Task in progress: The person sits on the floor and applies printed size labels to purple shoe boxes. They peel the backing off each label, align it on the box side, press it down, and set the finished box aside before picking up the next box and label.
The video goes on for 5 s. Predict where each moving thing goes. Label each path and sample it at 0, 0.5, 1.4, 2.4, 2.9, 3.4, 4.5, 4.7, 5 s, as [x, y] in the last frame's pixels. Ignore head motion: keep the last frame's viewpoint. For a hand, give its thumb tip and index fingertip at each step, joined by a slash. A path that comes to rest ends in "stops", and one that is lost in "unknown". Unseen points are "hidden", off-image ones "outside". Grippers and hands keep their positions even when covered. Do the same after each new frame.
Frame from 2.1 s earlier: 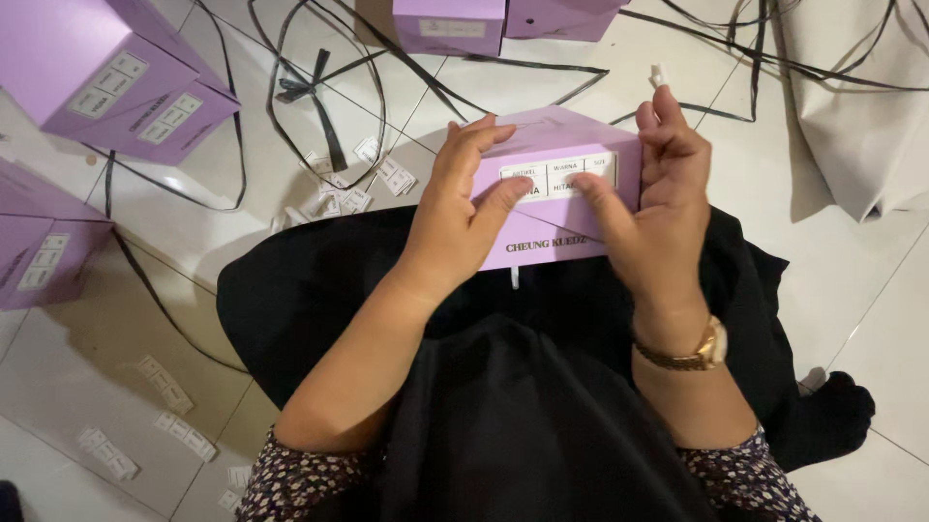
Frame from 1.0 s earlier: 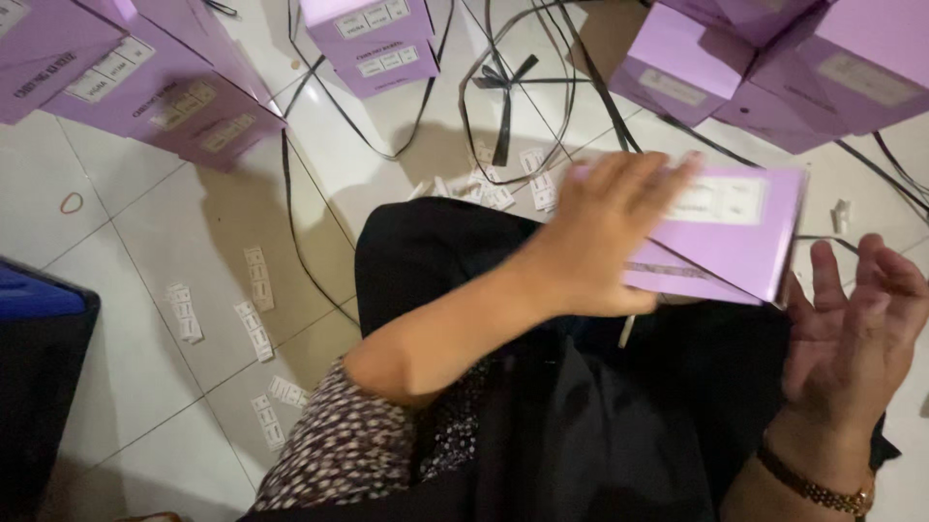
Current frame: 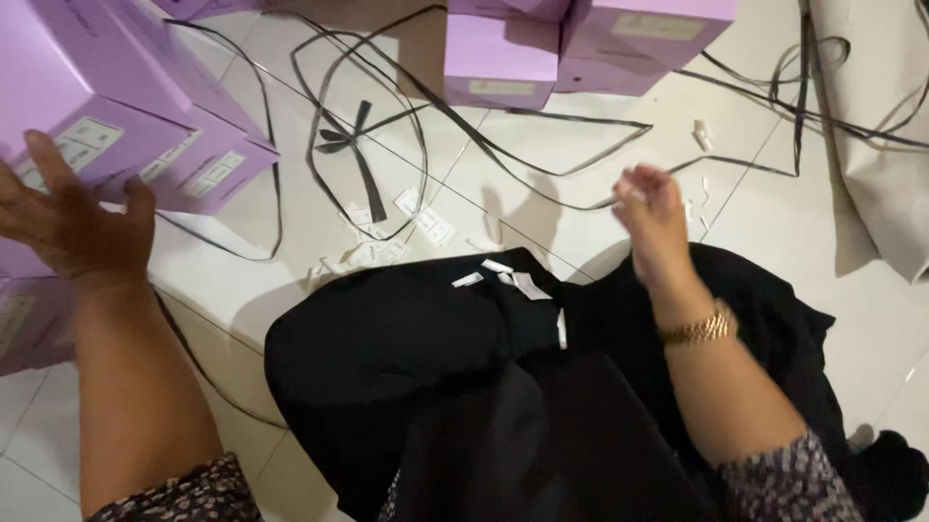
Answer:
purple shoe box: [80, 94] [85, 102] outside stops
purple shoe box: [650, 26] [650, 26] [710, 75] [695, 238] [663, 213] [669, 214] [672, 175] stops
left hand: [121, 198]/[34, 131] [122, 186]/[32, 133] [215, 179]/[90, 147] [632, 236]/[610, 168] [481, 266]/[476, 255] [514, 258]/[505, 246] [543, 278]/[529, 276] [549, 275]/[539, 273] [542, 270]/[528, 262]
right hand: [624, 190]/[636, 171] outside/[731, 23] [823, 58]/[773, 48] [707, 245]/[744, 202] [705, 192]/[708, 185] [685, 194]/[699, 185] [684, 206]/[767, 101] [684, 206]/[767, 105] [687, 208]/[773, 106]

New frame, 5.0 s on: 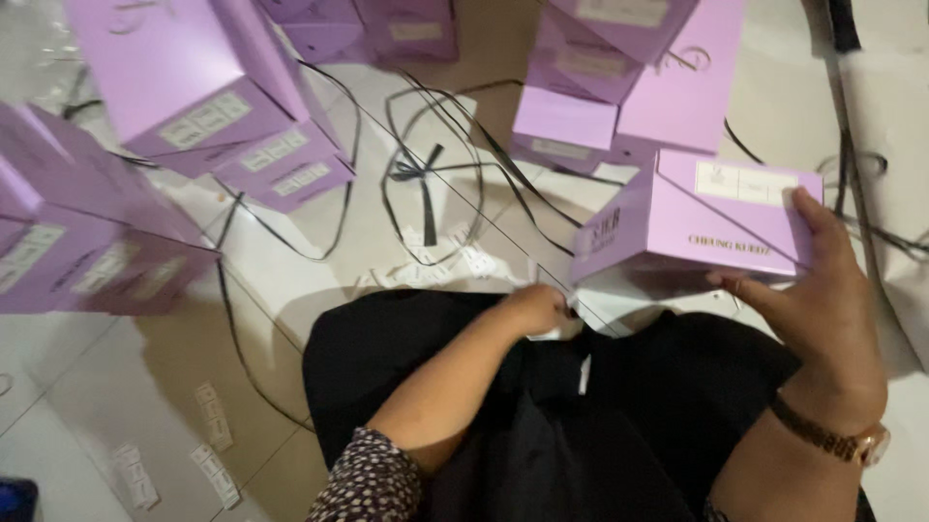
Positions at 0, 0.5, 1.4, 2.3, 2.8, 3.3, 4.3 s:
purple shoe box: [697, 229] [688, 253] [730, 233] [702, 227] [712, 262] [742, 293] [722, 256]
white printed size label: hidden [536, 284] hidden [533, 261] [716, 322] [752, 282] [801, 321]
left hand: [567, 327]/[554, 319] [528, 276]/[536, 269] [523, 323]/[519, 314] [520, 270]/[526, 255] [678, 327]/[694, 303] [732, 291]/[742, 280] [761, 327]/[770, 312]
right hand: [716, 279]/[803, 197] [716, 284]/[782, 220] [751, 293]/[829, 218] [739, 220]/[807, 186] [736, 272]/[765, 206] [774, 294]/[769, 227] [787, 237]/[787, 225]

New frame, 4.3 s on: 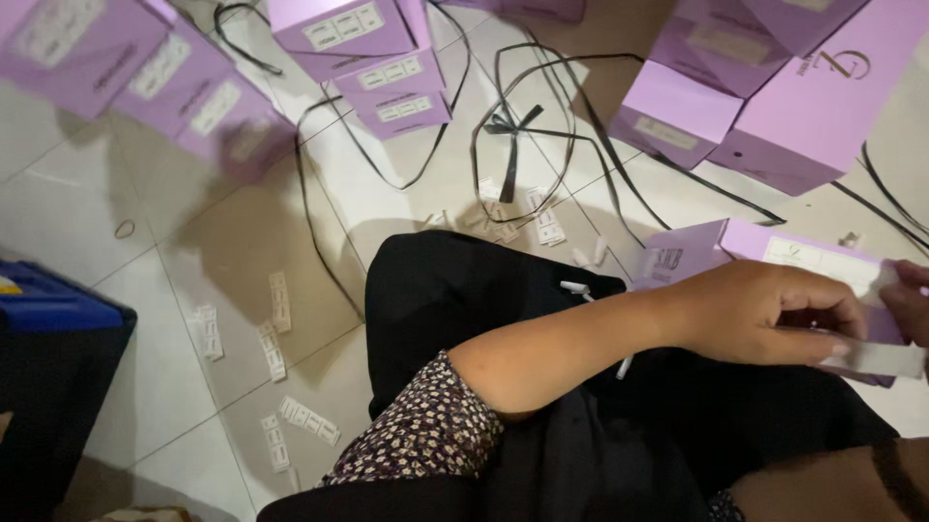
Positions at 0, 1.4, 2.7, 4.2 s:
white printed size label: [878, 358] [810, 292] [796, 269] [813, 256]
left hand: [830, 354]/[845, 343] [769, 304]/[787, 285] [725, 229]/[734, 216] [713, 238]/[732, 241]
right hand: [891, 287]/[895, 276] [787, 303]/[818, 256] [839, 278]/[864, 280] [790, 249]/[842, 233]

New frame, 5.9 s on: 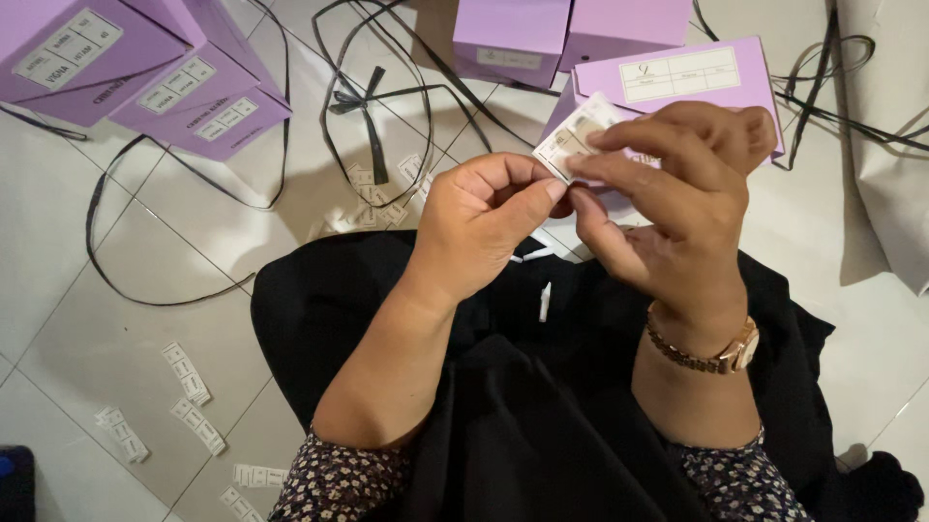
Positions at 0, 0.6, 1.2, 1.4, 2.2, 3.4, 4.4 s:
white printed size label: [581, 138] [562, 154] [563, 165] [591, 191] [704, 119] [477, 160] [739, 70]
white label backing paper: hidden hidden hidden [559, 193] [517, 261] hidden hidden
left hand: [548, 188]/[559, 183] [546, 197]/[551, 201] [557, 205]/[551, 211] [538, 213]/[540, 215] [518, 289]/[503, 272] [419, 192]/[431, 179] [665, 50]/[664, 55]
right hand: [574, 193]/[580, 167] [582, 196]/[570, 183] [601, 198]/[599, 189] [630, 167]/[633, 175] [774, 133]/[764, 148] [531, 183]/[550, 160] [859, 69]/[867, 78]

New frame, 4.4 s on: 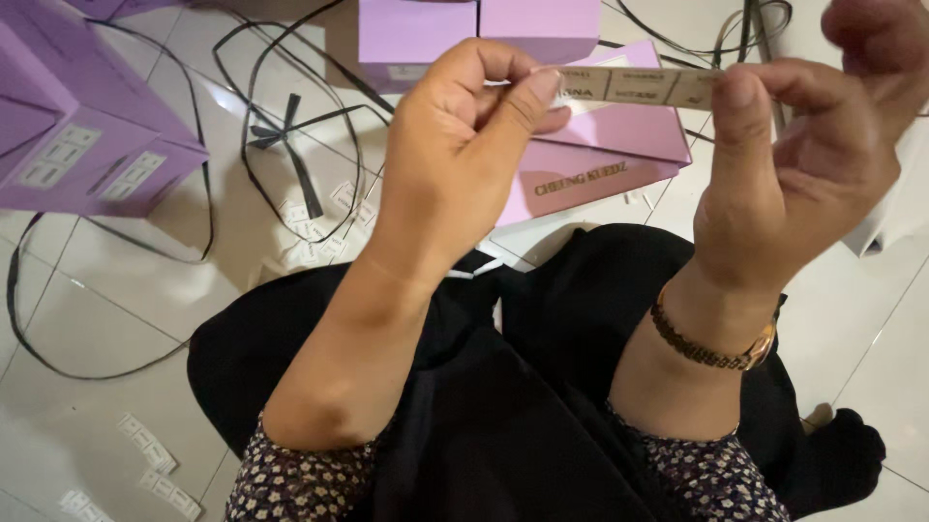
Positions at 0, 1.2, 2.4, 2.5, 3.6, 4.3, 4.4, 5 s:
purple shoe box: [595, 162] [557, 199] [569, 218] [569, 220] [560, 213] [561, 221] stops
white printed size label: [631, 87] [552, 157] [562, 183] [563, 185] [560, 178] [558, 188] stops
left hand: [548, 79]/[552, 80] [486, 149]/[468, 174] [512, 183]/[490, 189] [510, 186]/[489, 195] [514, 179]/[455, 171] [523, 189]/[484, 165] [509, 180]/[483, 161] [482, 232]/[479, 175]
right hand: [752, 74]/[763, 80] [615, 125]/[623, 125] [613, 148]/[626, 152] [612, 148]/[626, 156] [606, 150]/[627, 140] [642, 154]/[681, 98] [595, 177]/[660, 113] [643, 169]/[653, 123]

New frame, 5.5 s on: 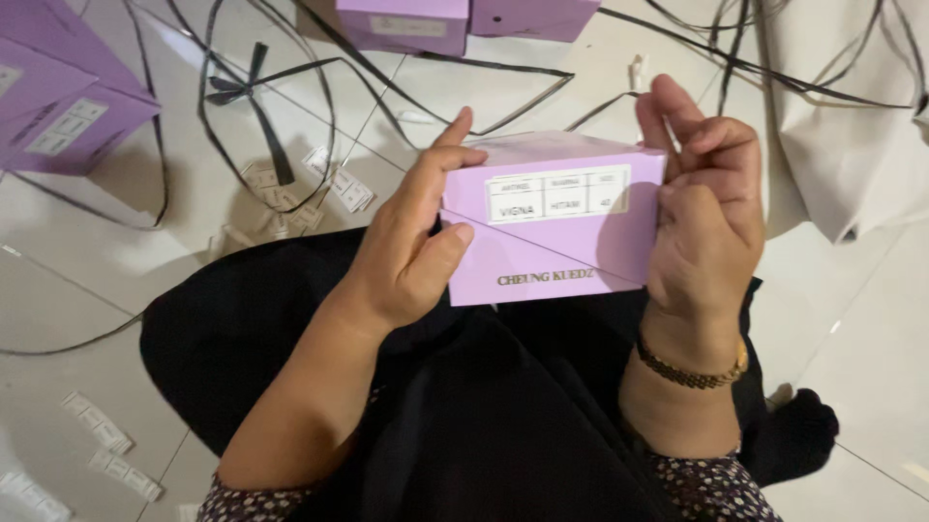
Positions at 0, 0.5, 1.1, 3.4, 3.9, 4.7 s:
left hand: [460, 234]/[475, 156] [473, 222]/[489, 156] [505, 308]/[432, 138] unknown
right hand: [672, 193]/[697, 138] [681, 180]/[699, 140] [677, 179]/[681, 143] [504, 179]/[493, 177] [407, 172]/[400, 102] [556, 214]/[551, 206]

